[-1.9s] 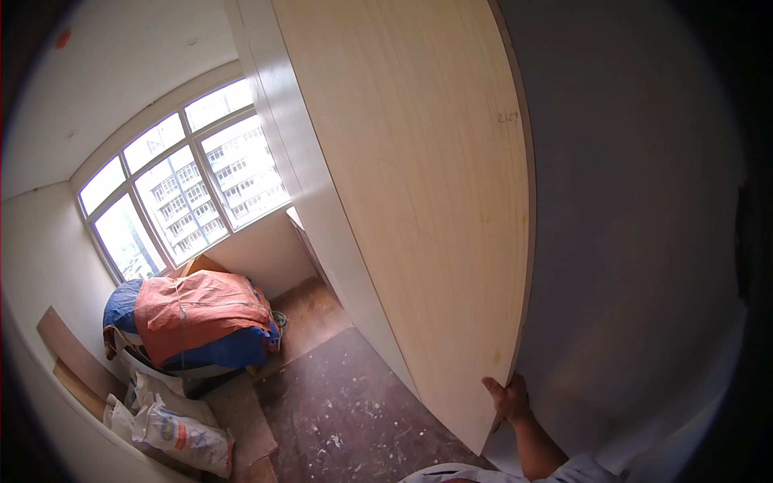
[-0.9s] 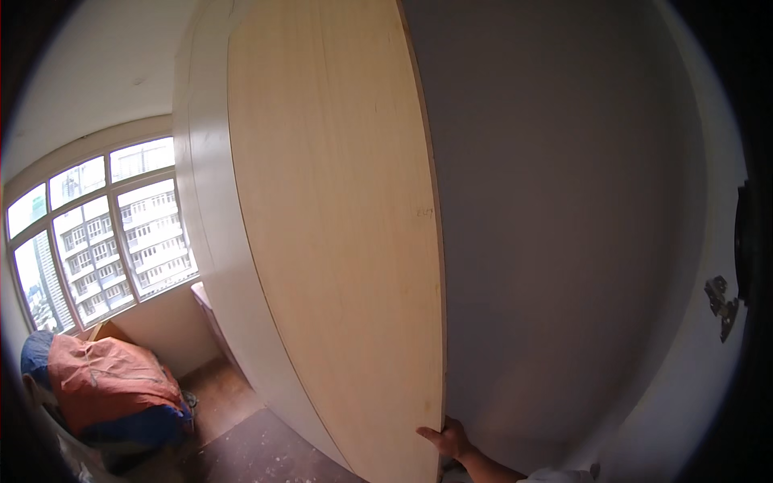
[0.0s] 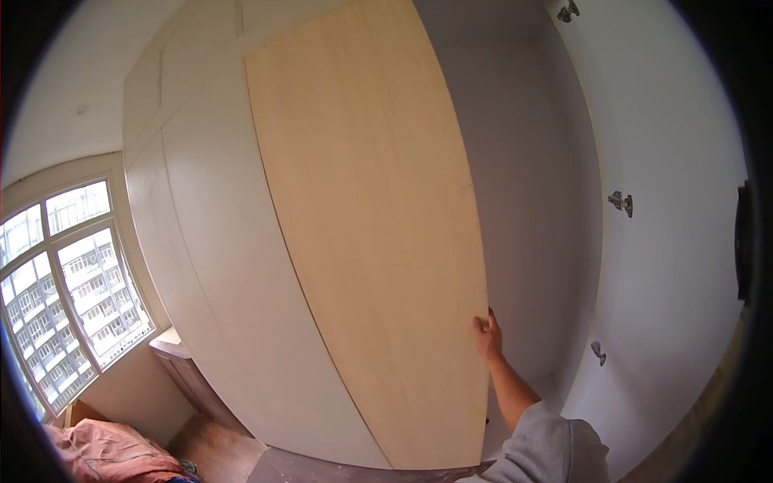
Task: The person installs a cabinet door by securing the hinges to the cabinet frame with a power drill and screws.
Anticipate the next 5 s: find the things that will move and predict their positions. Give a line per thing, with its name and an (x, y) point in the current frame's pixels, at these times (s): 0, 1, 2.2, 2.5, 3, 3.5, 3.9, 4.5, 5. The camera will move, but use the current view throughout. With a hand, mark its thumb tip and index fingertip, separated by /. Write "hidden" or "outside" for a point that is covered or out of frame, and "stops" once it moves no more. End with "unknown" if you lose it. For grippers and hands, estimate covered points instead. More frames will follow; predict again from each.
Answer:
wood-veneer cabinet door with white inner face: (380, 242) (422, 388) (422, 388) (422, 388) (422, 388) (422, 388) (422, 388) (418, 371) (299, 405)
right hand: (475, 319)/(484, 308) (501, 463)/(508, 462) outside outside outside (528, 466)/(531, 463) (483, 385)/(494, 369) (482, 386)/(486, 385) (476, 437)/(468, 433)

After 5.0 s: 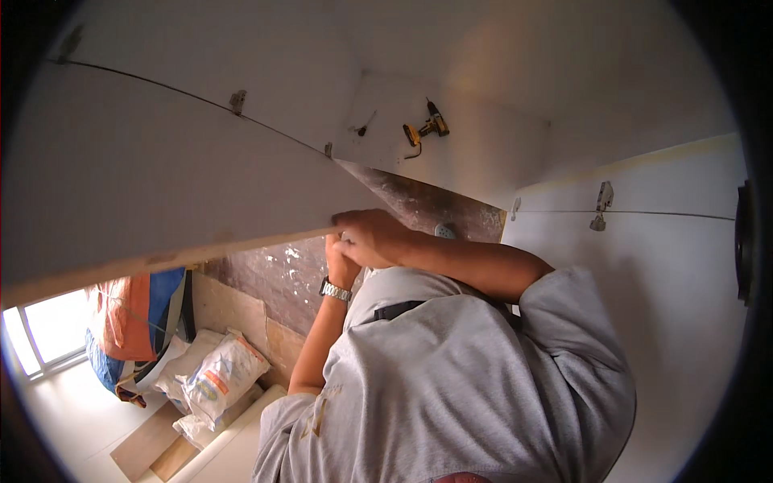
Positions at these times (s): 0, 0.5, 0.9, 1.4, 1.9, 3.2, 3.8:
wood-veneer cabinet door with white inner face: (151, 181) (158, 220) (163, 213) (147, 211) (149, 200) (238, 222) (238, 222)
left hand: (362, 234)/(357, 225) (326, 259)/(323, 256) (280, 278)/(275, 275) (231, 285)/(227, 285) (212, 273)/(206, 274) (352, 169)/(351, 167) (361, 150)/(359, 150)
right hand: (341, 238)/(336, 223) (339, 281)/(333, 270) (461, 223)/(459, 219) (485, 221)/(487, 221) (449, 208)/(458, 209) (431, 151)/(439, 148) (443, 143)/(453, 135)

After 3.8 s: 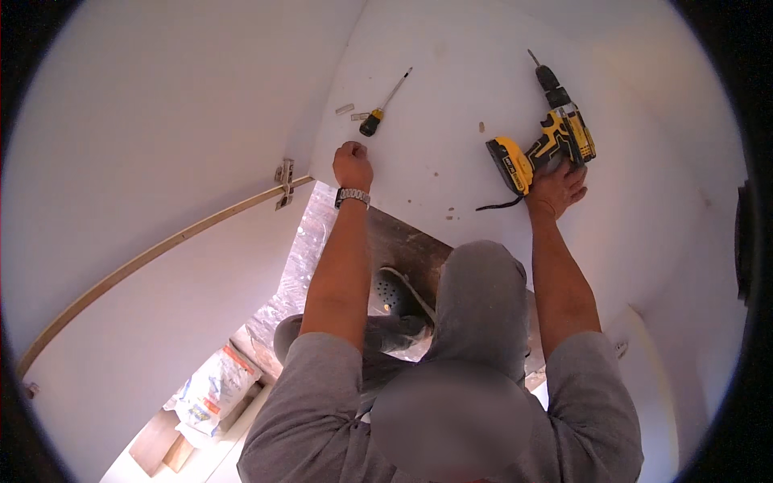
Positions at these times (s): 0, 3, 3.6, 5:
yellow and black cordless drill: (556, 135) hidden (555, 145) (600, 146)
left hand: (364, 149)/(359, 147) (388, 170)/(389, 166) (402, 181)/(401, 173) (337, 306)/(341, 307)

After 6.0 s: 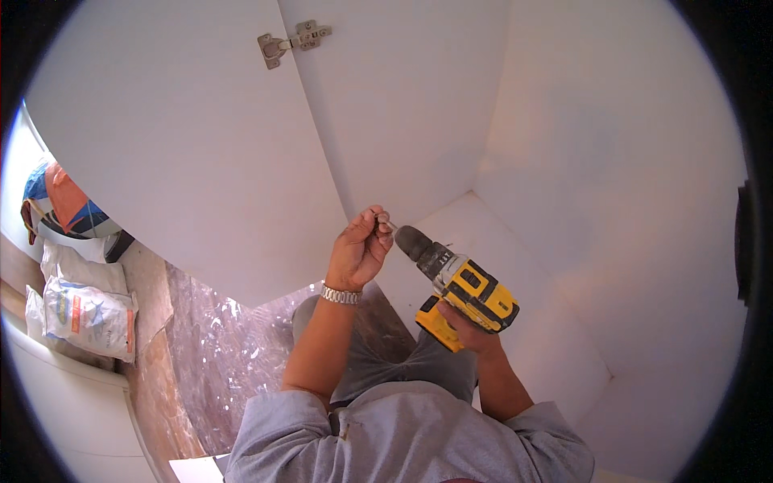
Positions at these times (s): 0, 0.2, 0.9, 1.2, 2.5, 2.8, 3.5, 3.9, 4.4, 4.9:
yellow and black cordless drill: (465, 290) (467, 289) (452, 251) (418, 151) (396, 96) (400, 91) (408, 88) (409, 91) (418, 87) (414, 83)
small metal screw: (386, 222) (388, 222) (376, 172) (349, 79) (330, 49) (317, 50) (318, 52) stops
left hand: (367, 213)/(379, 210) (368, 212)/(382, 212) (363, 160)/(374, 164) (341, 82)/(350, 79) (325, 53)/(331, 46) (328, 67)/(333, 60) (314, 106)/(312, 95) (315, 73)/(290, 56) (314, 81)/(292, 57) (313, 80)/(289, 55)
right hand: (440, 308)/(444, 292) (442, 306)/(447, 289) (426, 270)/(429, 256) (398, 173)/(401, 161) (375, 121)/(383, 107) (379, 121)/(384, 107) (383, 118)/(389, 104) (389, 119)/(392, 105) (397, 121)/(395, 100) (399, 117)/(395, 89)

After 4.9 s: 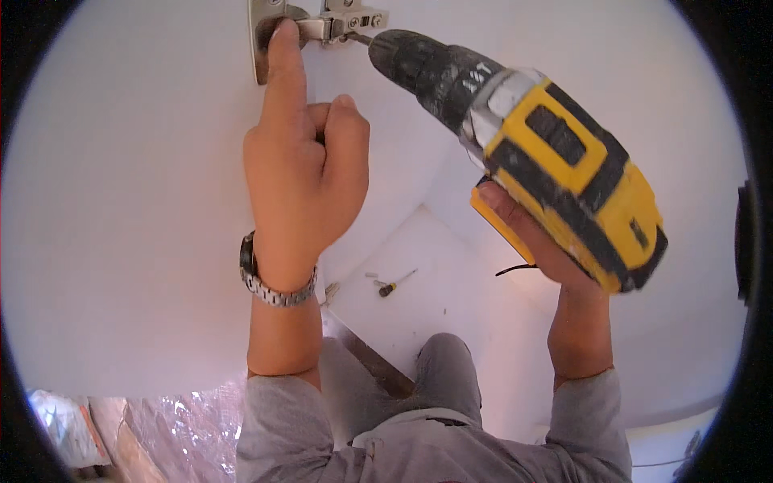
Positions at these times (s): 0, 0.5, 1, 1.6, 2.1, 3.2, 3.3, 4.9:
yellow and black cordless drill: (546, 159) (566, 152) (577, 158) (556, 169) (546, 167) (591, 253) (595, 249) (454, 344)
left hand: (345, 104)/(285, 36) (344, 108)/(279, 31) (342, 114)/(277, 37) (344, 113)/(284, 35) (337, 112)/(284, 36) (410, 189)/(322, 73) (407, 188)/(321, 75) (324, 277)/(321, 268)
right hand: (502, 200)/(511, 157) (498, 178)/(505, 144) (504, 189)/(512, 153) (495, 195)/(496, 164) (481, 201)/(491, 168) (527, 263)/(547, 232) (526, 267)/(544, 234) (444, 364)/(442, 351)

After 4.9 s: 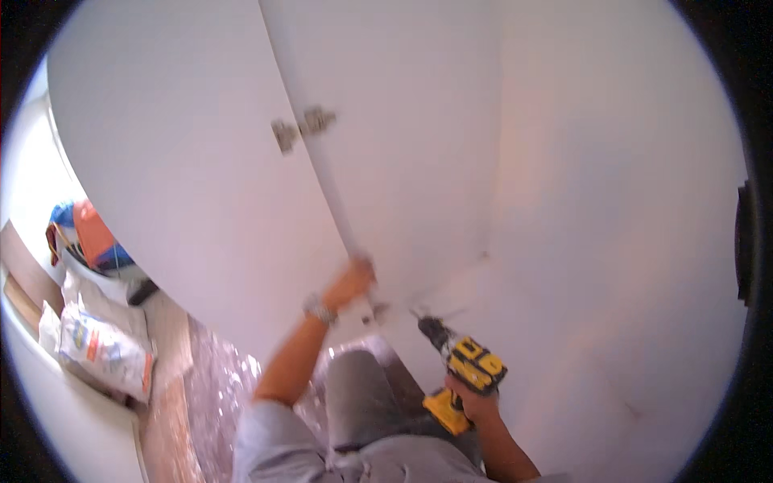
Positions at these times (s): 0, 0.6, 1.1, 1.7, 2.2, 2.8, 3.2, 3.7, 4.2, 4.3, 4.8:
yellow and black cordless drill: (465, 365) (461, 368) (466, 391) (442, 462) (309, 441) (385, 452) (303, 474) outside outside hidden (108, 467)
left hand: (366, 282)/(366, 276) (385, 369)/(388, 375) (348, 402)/(348, 412) (244, 381)/(257, 390) (165, 360)/(173, 372) (181, 435)/(198, 446) (146, 421)/(158, 435) (97, 293)/(105, 304) (79, 133)/(57, 170) (94, 95)/(49, 162) (152, 340)/(97, 424)
right hand: (448, 381)/(452, 369) (437, 391)/(443, 370) (448, 419)/(447, 388) outside/(418, 456) outside/(312, 439) outside/(372, 477) outside outside/(210, 481) outside/(168, 481) unknown

